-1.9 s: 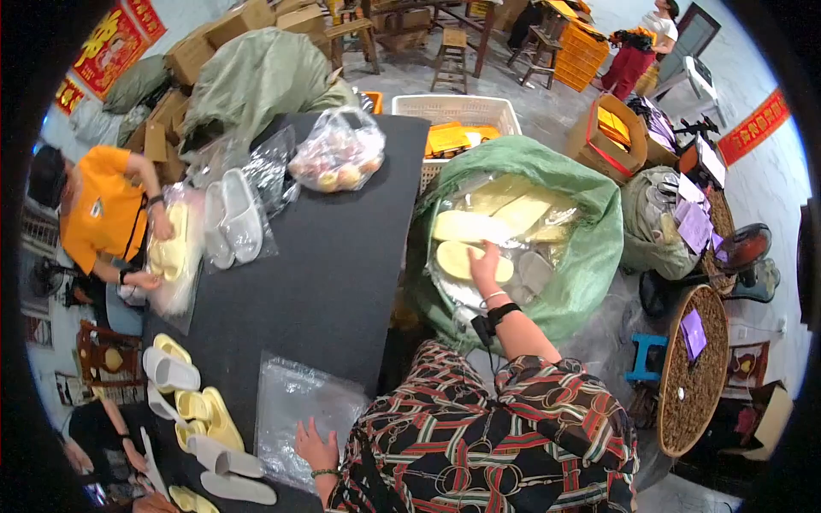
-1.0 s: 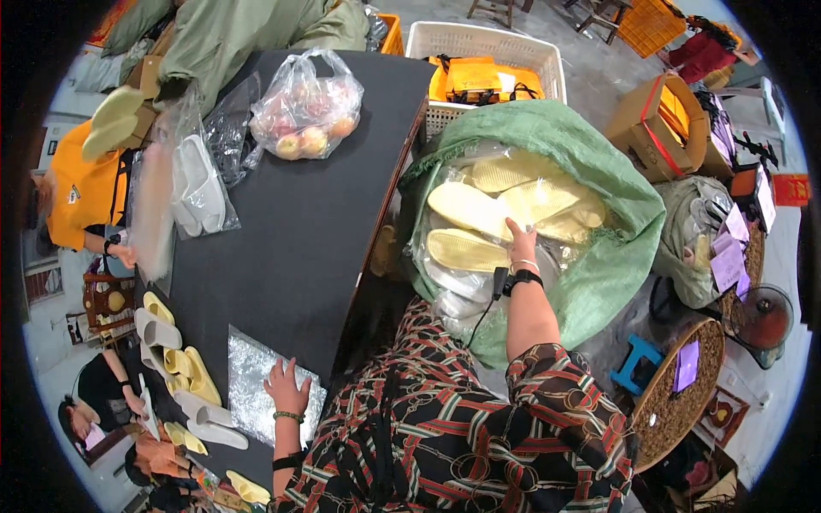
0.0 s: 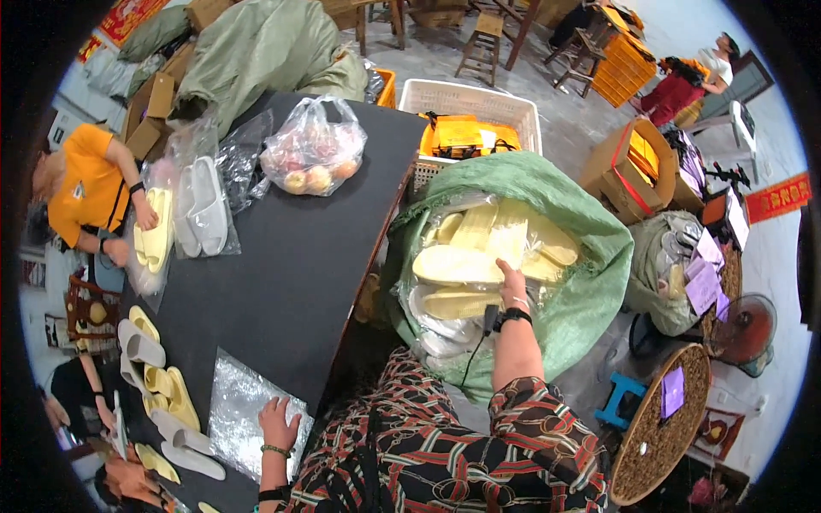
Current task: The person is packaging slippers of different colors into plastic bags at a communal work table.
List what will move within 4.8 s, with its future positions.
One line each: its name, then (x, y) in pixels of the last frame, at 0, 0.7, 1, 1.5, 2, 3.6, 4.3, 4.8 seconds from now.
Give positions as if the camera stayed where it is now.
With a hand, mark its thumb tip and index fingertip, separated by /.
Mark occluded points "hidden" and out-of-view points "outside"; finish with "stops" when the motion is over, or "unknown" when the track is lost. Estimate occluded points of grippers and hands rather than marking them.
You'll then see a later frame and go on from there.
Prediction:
bunch of bagged yellow slippers: (477, 256) (319, 279) (251, 307) (250, 300) (258, 310) stops
bagged pair of yellow slippers: hidden hidden hidden hidden hidden (387, 341) (209, 336) (211, 296)
left hand: (298, 419)/(286, 399) (285, 408)/(275, 394) (277, 417)/(269, 406) (329, 391)/(314, 365) (341, 390)/(328, 367) (338, 377)/(322, 350) (291, 397)/(277, 381) (271, 414)/(256, 401)
right hand: (498, 260)/(504, 257) (369, 297)/(369, 281) (292, 318)/(301, 293) (379, 351)/(379, 350) (215, 355)/(211, 351) (409, 346)/(404, 340) (196, 328)/(178, 298) (284, 318)/(280, 313)

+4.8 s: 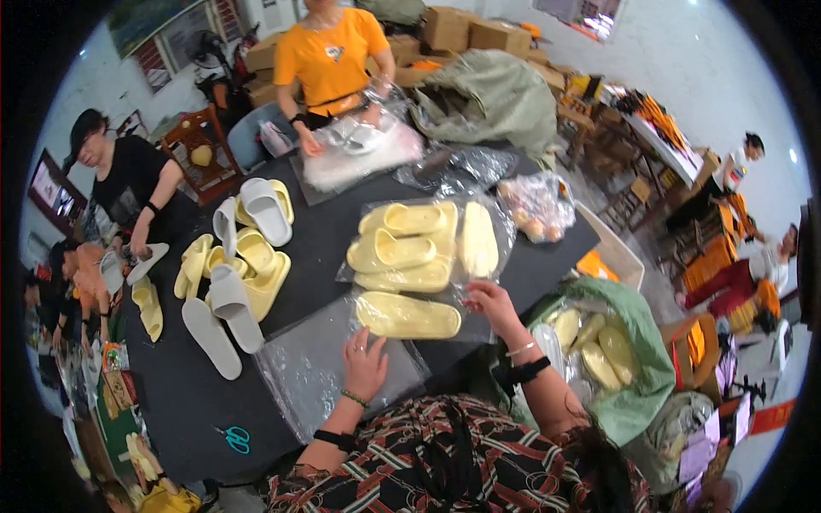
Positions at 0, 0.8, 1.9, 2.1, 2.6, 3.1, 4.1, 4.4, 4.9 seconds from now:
bunch of bagged grey, white and yellow slippers: (547, 355) (547, 355) (533, 360) (532, 363) (533, 361) (530, 363) (529, 362) (537, 361) (544, 356)
left hand: (387, 359)/(384, 339) (440, 372)/(440, 364) (440, 384)/(439, 371) (423, 392)/(418, 380) (389, 387)/(371, 369) stops
right hand: (474, 293)/(468, 288) (557, 384)/(558, 383) (543, 353)/(576, 332) (542, 352)/(572, 339) (534, 360)/(565, 345) (534, 366)/(560, 352) (534, 371)/(549, 356) (548, 371)/(558, 371) (550, 366)/(562, 346)

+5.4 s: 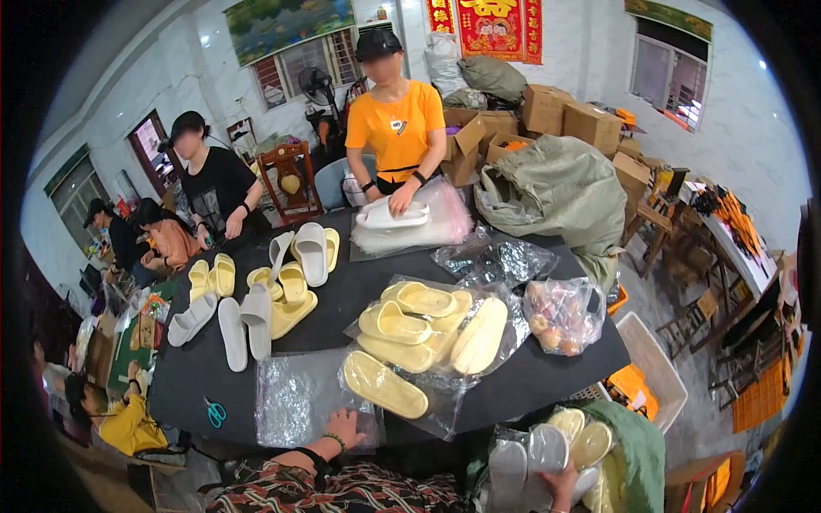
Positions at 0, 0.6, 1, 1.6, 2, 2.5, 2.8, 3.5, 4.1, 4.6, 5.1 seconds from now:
bunch of bagged grey, white and yellow slippers: (541, 455) (545, 446) (576, 413) (438, 332) stops
bunch of bagged yellow and grey slippers: hidden hidden hidden hidden (577, 492) (577, 492) (575, 487) (568, 489) (537, 483) (535, 478) (519, 479)
left hand: (363, 436)/(353, 413) (362, 433)/(354, 411) (362, 438)/(360, 415) (359, 440)/(361, 418) (356, 440)/(361, 419) (337, 431)/(348, 404) (331, 425)/(338, 397) (326, 419)/(328, 392) (317, 413)/(318, 387) (330, 420)/(327, 395) (341, 427)/(333, 403)
right hand: (538, 473)/(561, 455) (540, 467)/(562, 445) (554, 458)/(570, 421) (421, 360)/(411, 299) (419, 368)/(422, 328) (550, 494)/(561, 493) (576, 504)/(591, 508) (568, 509)/(589, 511) outside/(554, 505) (530, 511)/(559, 495) (518, 506)/(520, 492)

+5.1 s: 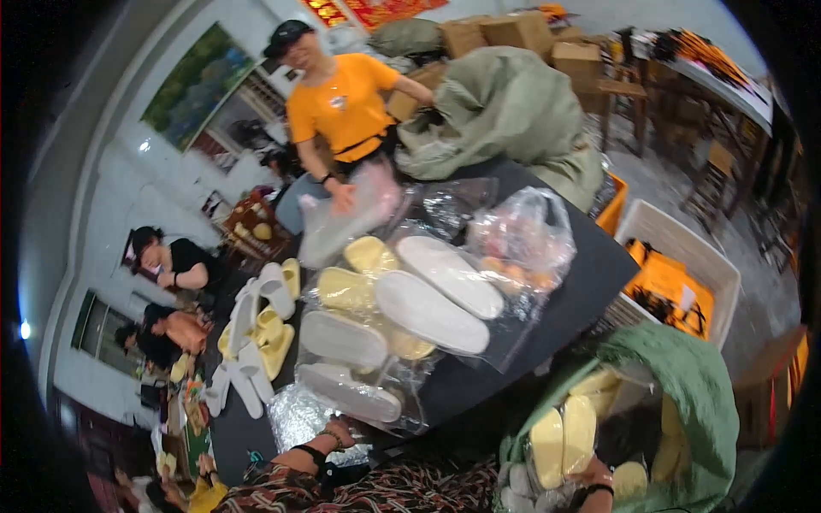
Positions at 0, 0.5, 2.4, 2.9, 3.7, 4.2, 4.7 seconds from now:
bunch of bagged yellow and grey slippers: (562, 442) (560, 437) (557, 423) (564, 430) (564, 423) (584, 418) (584, 424)
right hand: (569, 474)/(572, 455) (564, 445)/(565, 428) (570, 454)/(575, 443) (576, 446)/(584, 434) (570, 449)/(580, 436) (577, 455)/(594, 449) (600, 447)/(610, 444)

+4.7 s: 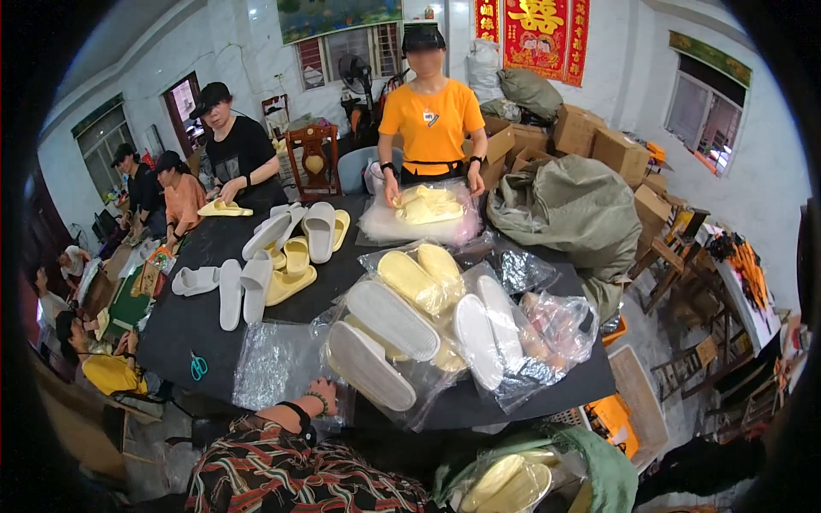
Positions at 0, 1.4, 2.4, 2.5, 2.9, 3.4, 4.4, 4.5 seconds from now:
bunch of bagged yellow and grey slippers: (508, 485) (557, 493) (655, 424) (651, 395) (414, 284) (402, 299) (426, 324) (427, 325)
left hand: (334, 410)/(330, 387) (338, 412)/(335, 389) (336, 412)/(336, 393) (336, 412)/(337, 394) (327, 412)/(329, 398) (314, 365)/(308, 318) (331, 353)/(338, 301) (330, 353)/(337, 301)
right hand: (513, 508)/(519, 510) outside/(558, 512) (646, 467)/(644, 463) (638, 440)/(640, 434) (395, 287)/(419, 279) (379, 274)/(408, 261) (377, 383)/(415, 335) (380, 386)/(418, 339)

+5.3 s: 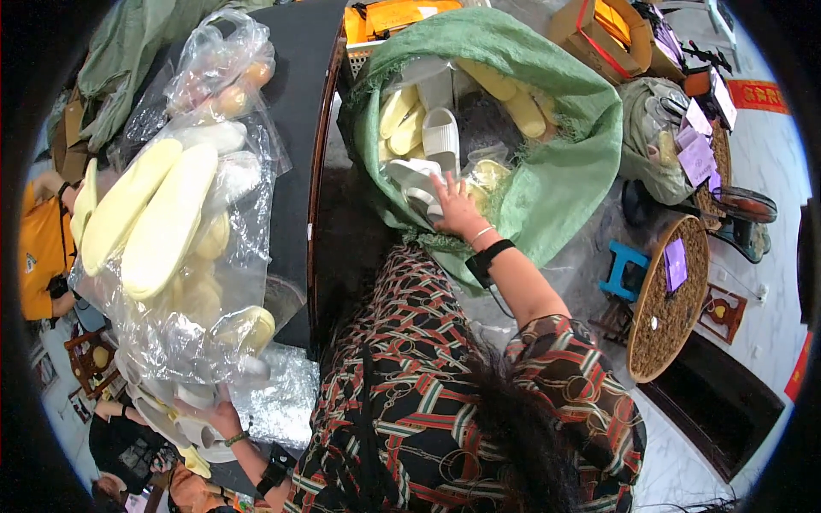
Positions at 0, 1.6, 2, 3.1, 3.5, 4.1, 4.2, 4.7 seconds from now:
bunch of bagged grey and yellow slippers: (434, 190) (447, 203) (456, 203) (283, 86) (165, 242) (195, 239) stops
left hand: (219, 386)/(188, 389) (215, 405)/(208, 393) (237, 389)/(203, 381) (258, 400)/(207, 412) (287, 428)/(253, 439) (248, 422)/(219, 426) (240, 418)/(209, 421) (170, 396)/(145, 399)
right hand: (440, 235)/(438, 178) (462, 216)/(458, 187) (471, 211)/(466, 187) unknown

